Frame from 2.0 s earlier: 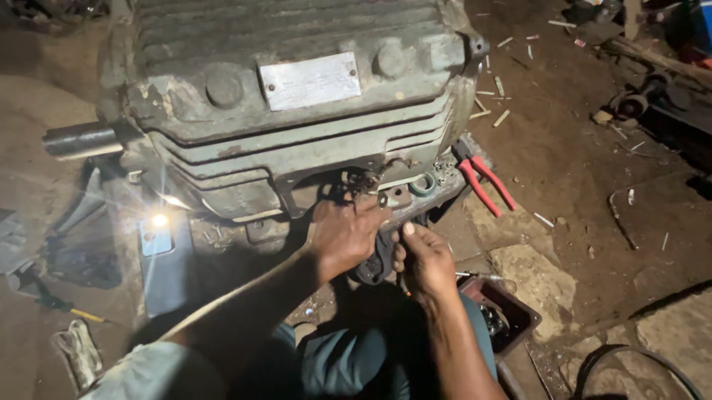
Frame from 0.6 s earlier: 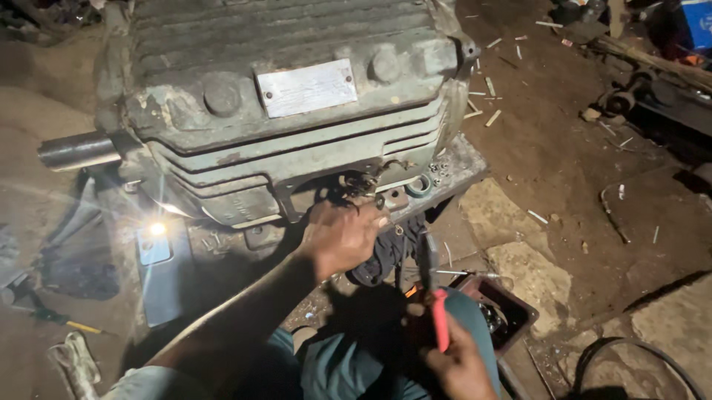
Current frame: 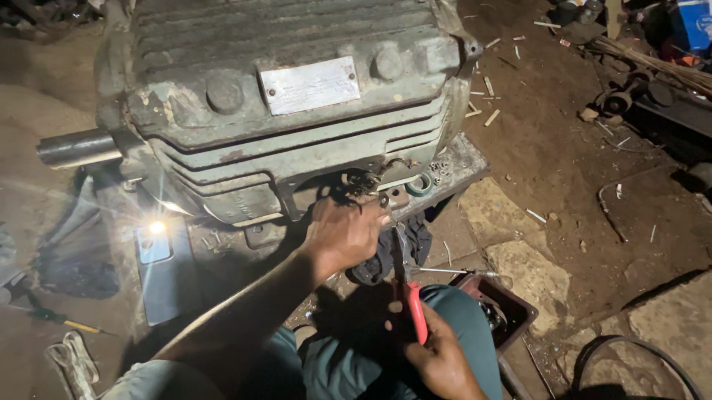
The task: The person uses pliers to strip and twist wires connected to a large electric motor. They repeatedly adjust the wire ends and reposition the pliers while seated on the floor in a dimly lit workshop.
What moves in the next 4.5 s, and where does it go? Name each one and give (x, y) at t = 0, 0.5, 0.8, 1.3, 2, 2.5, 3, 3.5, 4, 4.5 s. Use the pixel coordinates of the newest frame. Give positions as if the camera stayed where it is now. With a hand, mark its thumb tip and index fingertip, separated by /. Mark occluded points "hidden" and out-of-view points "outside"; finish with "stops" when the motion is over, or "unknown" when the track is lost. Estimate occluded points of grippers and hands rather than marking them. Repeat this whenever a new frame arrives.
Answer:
red-handled pliers: (412, 294) (414, 291) (419, 295) (437, 314) (454, 275) (457, 265) (453, 291) (446, 300) (418, 313) (415, 307)
bunch of green and brown motor wires: (362, 198) (364, 197) (361, 197) (363, 198) (365, 200) (371, 201) (371, 200) (373, 204) (365, 208) (359, 223)
left hand: (375, 224)/(380, 220) (374, 216)/(388, 218) (372, 224)/(386, 222) (364, 237)/(380, 225) (365, 229)/(385, 225) (359, 237)/(390, 223) (369, 233)/(396, 226) (369, 241)/(391, 229) (382, 242)/(394, 221) (387, 255)/(375, 257)
right hand: (413, 355)/(403, 297) (416, 346)/(409, 311) (444, 363)/(427, 342) (462, 387)/(426, 350) (490, 323)/(452, 294) (509, 305)/(464, 285) (483, 343)/(477, 323) (462, 353)/(448, 313) (401, 361)/(403, 335) (405, 362)/(405, 326)

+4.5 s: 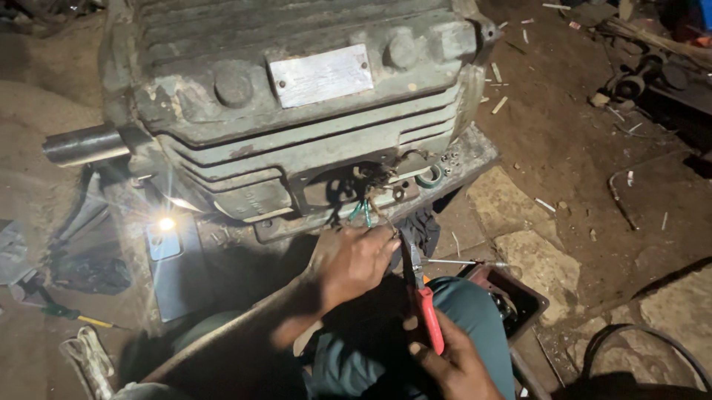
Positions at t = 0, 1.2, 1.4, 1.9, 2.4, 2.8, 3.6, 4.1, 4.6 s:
red-handled pliers: (423, 296) (440, 228) (438, 226) (441, 229) (416, 265) (410, 261) (421, 265) (427, 260) (435, 270)
bunch of green and brown motor wires: (366, 212) (360, 205) (359, 205) (359, 207) (353, 208) (352, 208) (355, 214) (358, 213) (363, 213)
left hand: (395, 245)/(383, 246) (357, 248)/(358, 242) (361, 244)/(363, 222) (359, 251)/(367, 234) (336, 231)/(339, 251) (330, 230)/(337, 250) (345, 245)/(350, 237) (333, 253)/(345, 249) (353, 256)/(355, 248)
right hand: (413, 349)/(413, 314) (490, 253)/(445, 221) (481, 250)/(450, 222) (491, 247)/(455, 225) (474, 296)/(416, 273) (466, 294)/(415, 284) (482, 301)/(425, 281) (496, 293)/(430, 275) (476, 307)/(443, 297)

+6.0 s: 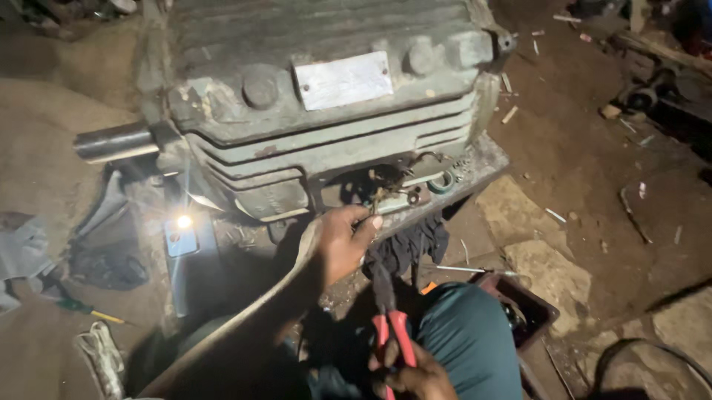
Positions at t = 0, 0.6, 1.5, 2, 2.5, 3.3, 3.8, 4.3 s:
red-handled pliers: (390, 323) (411, 292) (422, 240) (433, 235) (461, 227) (457, 229) (410, 288) (412, 280)
left hand: (380, 220)/(378, 216) (364, 234)/(370, 248) (350, 220)/(355, 245) (363, 222)/(364, 249) (388, 237)/(384, 254) (355, 226)/(366, 249) (344, 232)/(344, 251) (347, 231)/(349, 251)
right hand: (390, 383)/(383, 355) (427, 359)/(401, 312) (446, 262)/(428, 235) (464, 258)/(457, 242) (556, 244)/(548, 238) (487, 278)/(467, 219) (427, 338)/(407, 293) (434, 322)/(420, 280)

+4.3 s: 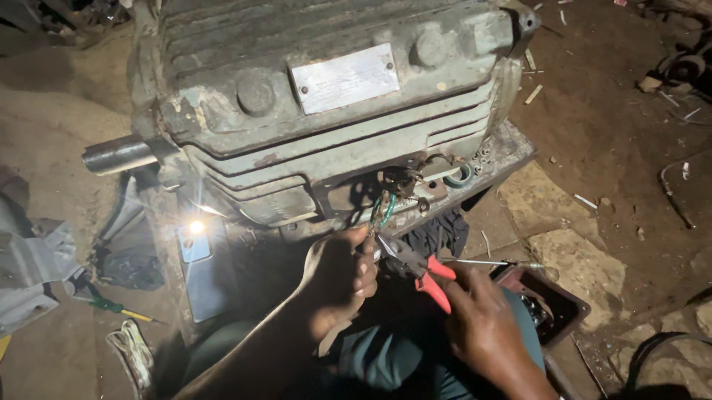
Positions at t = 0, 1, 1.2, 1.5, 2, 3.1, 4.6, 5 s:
red-handled pliers: (431, 277) (468, 237) (469, 228) (468, 217) (465, 235) (475, 232) (418, 272) (396, 274)
bunch of green and brown motor wires: (383, 210) (391, 204) (394, 204) (395, 200) (389, 199) (392, 198) (372, 206) (372, 203)
left hand: (361, 228)/(364, 248) (386, 224)/(390, 246) (396, 226)/(396, 253) (392, 222)/(394, 245) (369, 214)/(376, 236) (401, 228)/(402, 249) (349, 208)/(349, 217) (354, 221)/(354, 222)
right hand: (454, 319)/(439, 276) (500, 283)/(493, 239) (535, 273)/(532, 228) (568, 235)/(556, 200) (509, 270)/(490, 237) (547, 242)/(498, 195) (417, 330)/(403, 303) (405, 328)/(387, 301)

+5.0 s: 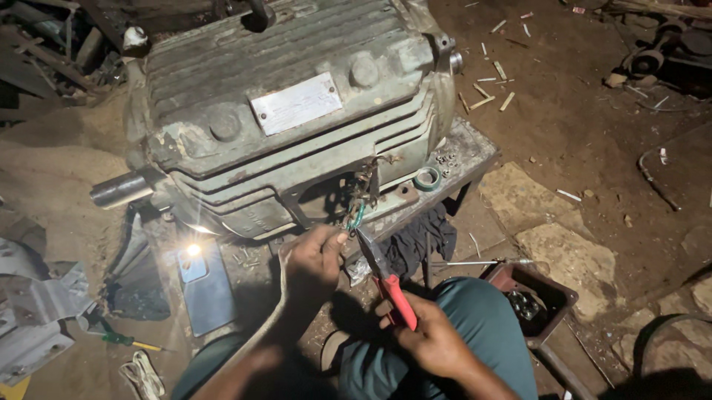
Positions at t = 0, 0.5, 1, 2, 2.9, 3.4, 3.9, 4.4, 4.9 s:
red-handled pliers: (387, 283) (391, 285) (398, 286) (456, 226) (474, 282) (452, 288) (467, 279) (465, 275) (441, 306)
bunch of green and brown motor wires: (354, 217) (356, 218) (358, 218) (376, 205) (370, 215) (374, 226) (378, 225) (376, 227) (362, 228)
left hand: (338, 235)/(339, 237) (355, 245)/(346, 247) (363, 249)/(354, 245) (375, 226)/(381, 246) (376, 249)/(372, 246) (375, 265)/(373, 264) (382, 267)/(379, 265) (389, 271)/(387, 261) (379, 264)/(364, 259)
right hand: (401, 335)/(381, 310) (407, 334)/(388, 299) (414, 330)/(398, 291) (496, 248)/(480, 228) (515, 339)/(475, 294) (517, 335)/(462, 313) (519, 324)/(486, 306) (522, 311)/(495, 282) (459, 376)/(434, 329)

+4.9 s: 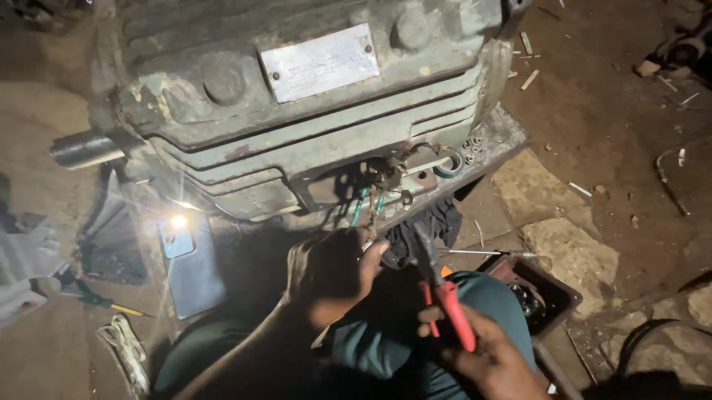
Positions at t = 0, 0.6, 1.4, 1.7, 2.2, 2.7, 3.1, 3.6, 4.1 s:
red-handled pliers: (439, 292) (403, 293) (408, 291) (408, 288) (404, 279) (403, 277) (412, 287) (439, 290) (458, 302)
left hand: (385, 248)/(368, 241) (361, 221)/(353, 228) (362, 237)/(344, 231) (373, 247)/(361, 230) (338, 218)/(328, 231) (350, 234)/(353, 256) (369, 259)/(374, 265) (395, 249)/(398, 248) (418, 227)/(425, 253)
right hand: (451, 363)/(430, 314) (419, 351)/(395, 314) (422, 347)/(397, 312) (419, 346)/(398, 309) (417, 334)/(394, 298) (414, 332)/(394, 297) (424, 344)/(401, 307) (458, 360)/(423, 316) (496, 379)/(447, 328)

